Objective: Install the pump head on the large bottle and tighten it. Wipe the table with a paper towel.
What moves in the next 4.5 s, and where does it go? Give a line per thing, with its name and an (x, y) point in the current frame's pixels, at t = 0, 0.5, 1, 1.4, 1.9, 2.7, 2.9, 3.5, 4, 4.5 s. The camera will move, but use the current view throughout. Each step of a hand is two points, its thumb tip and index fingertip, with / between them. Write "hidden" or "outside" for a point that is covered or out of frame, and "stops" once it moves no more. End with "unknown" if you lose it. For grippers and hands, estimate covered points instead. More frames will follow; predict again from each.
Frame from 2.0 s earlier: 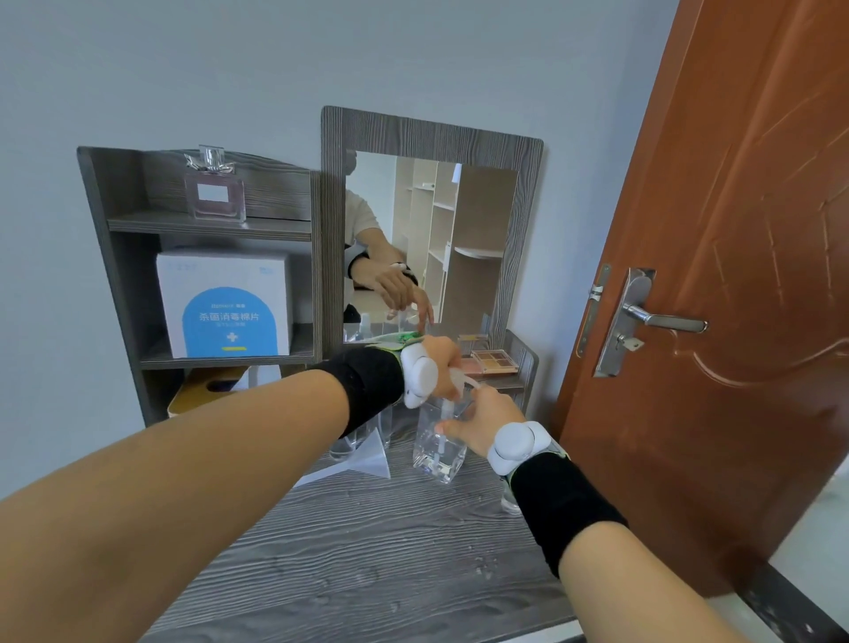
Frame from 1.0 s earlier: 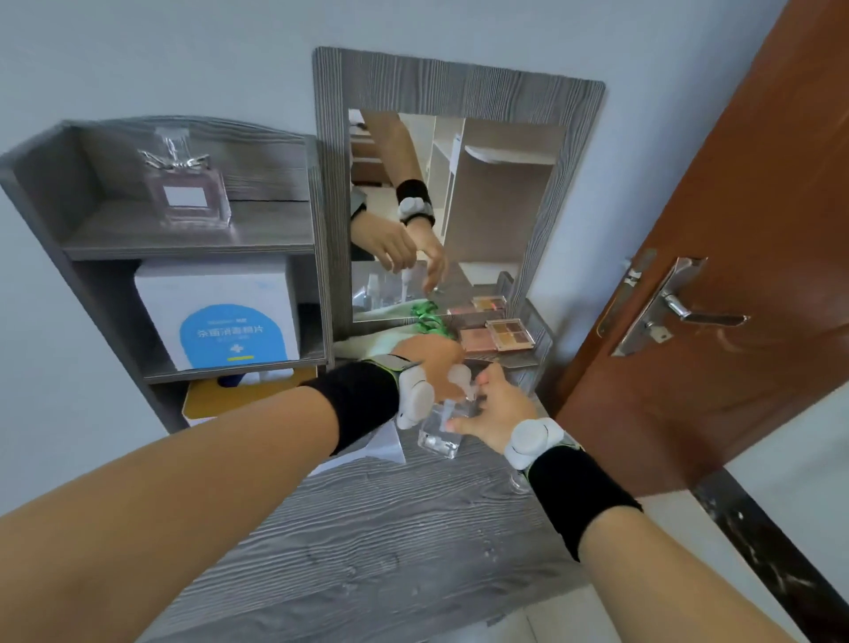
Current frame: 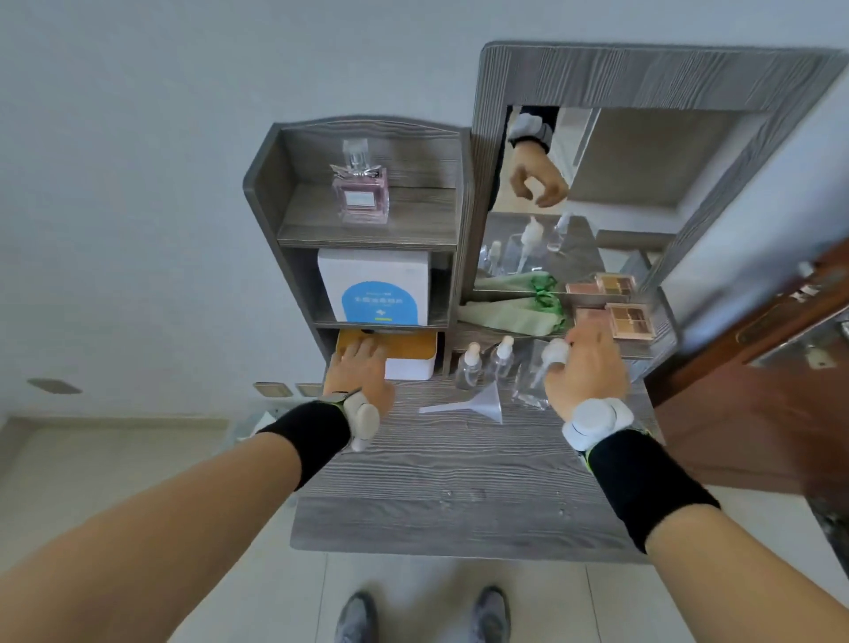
white paper towel: (393, 336) (393, 336) (375, 346) (379, 345) (369, 359) (403, 428) (383, 405) (430, 425) (362, 455) (412, 461)
white tissue box with yellow lid: (391, 354) (385, 356) (375, 360) stops
left hand: (391, 382)/(388, 352) (352, 394)/(376, 369) (333, 415)/(364, 383) (331, 414)/(364, 383) (339, 396)/(370, 367) (377, 425)/(382, 424) (366, 422)/(370, 419) (455, 453)/(459, 435) (400, 437)/(393, 417) (439, 470)/(439, 463)
right hand: (561, 369)/(571, 343) (411, 391)/(390, 359) (390, 372)/(382, 350) (383, 375)/(369, 353) (401, 378)/(398, 373) (436, 418)/(437, 428) (481, 407)/(512, 392) (486, 435)/(485, 450) (509, 422)/(506, 432) (502, 422)/(498, 425)

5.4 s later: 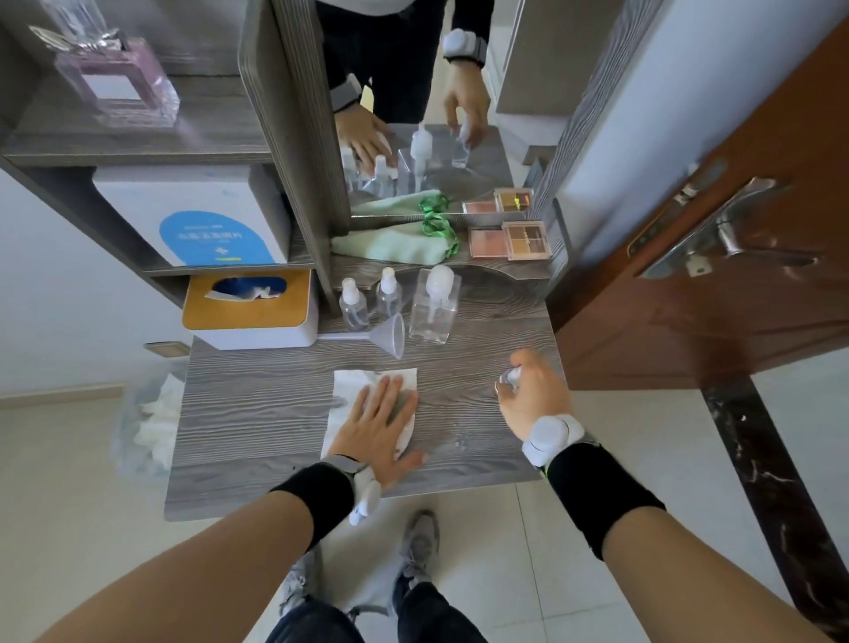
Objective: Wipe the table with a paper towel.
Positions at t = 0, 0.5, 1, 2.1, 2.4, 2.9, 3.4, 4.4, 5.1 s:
white paper towel: (367, 408) (396, 392) (424, 396) (447, 408) (400, 429) (510, 421) (511, 378) (310, 396) (283, 414)
small clear spray bottle: (509, 379) (490, 329) (476, 317) stops
left hand: (428, 449)/(408, 396) (466, 423)/(443, 366) (480, 446)/(479, 389) (350, 448)/(352, 419) (313, 452)/(317, 414) (339, 472)/(336, 418) (358, 462)/(354, 378) (239, 475)/(207, 405) (203, 500)/(177, 421)
right hand: (504, 384)/(510, 366) (494, 332)/(493, 321) (478, 329)/(479, 318) (427, 442)/(447, 403) (367, 469)/(408, 434) (462, 422)/(523, 416) (488, 394)/(520, 370) (258, 440)/(301, 393) (230, 462)/(280, 414)

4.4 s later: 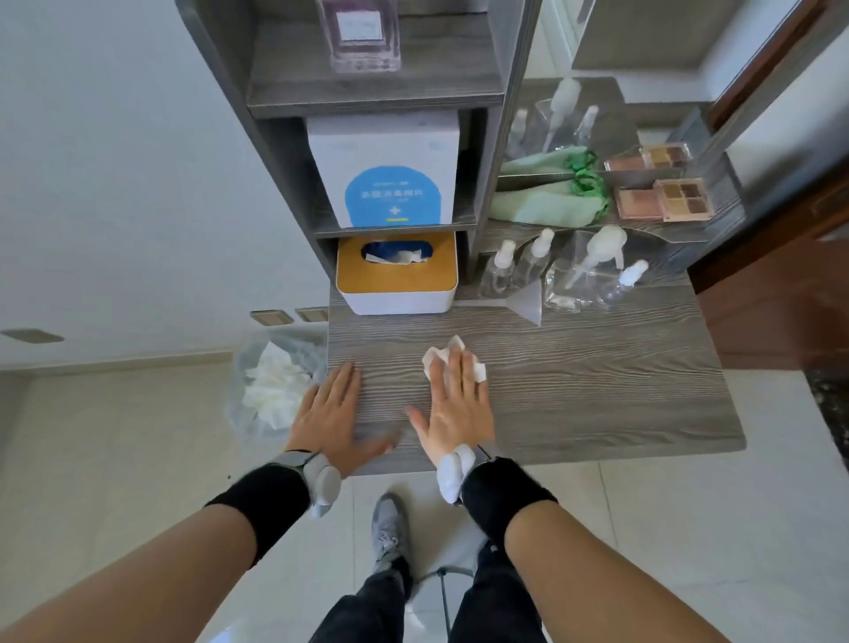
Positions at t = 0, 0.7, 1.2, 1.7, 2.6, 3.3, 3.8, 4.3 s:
white paper towel: (452, 362) (427, 379) (474, 363) (450, 334) (408, 380) (346, 436) (361, 427) (474, 435)
left hand: (396, 436)/(353, 367) (368, 457)/(328, 382) (357, 467)/(326, 388) (358, 463)/(327, 384) (359, 461)/(326, 382) (354, 468)/(329, 385) stops
right hand: (408, 403)/(439, 359) (383, 423)/(419, 379) (437, 395)/(466, 352) (408, 360)/(441, 322) (392, 414)/(399, 379) (362, 454)/(346, 436) (379, 430)/(369, 442) (485, 427)/(484, 429)

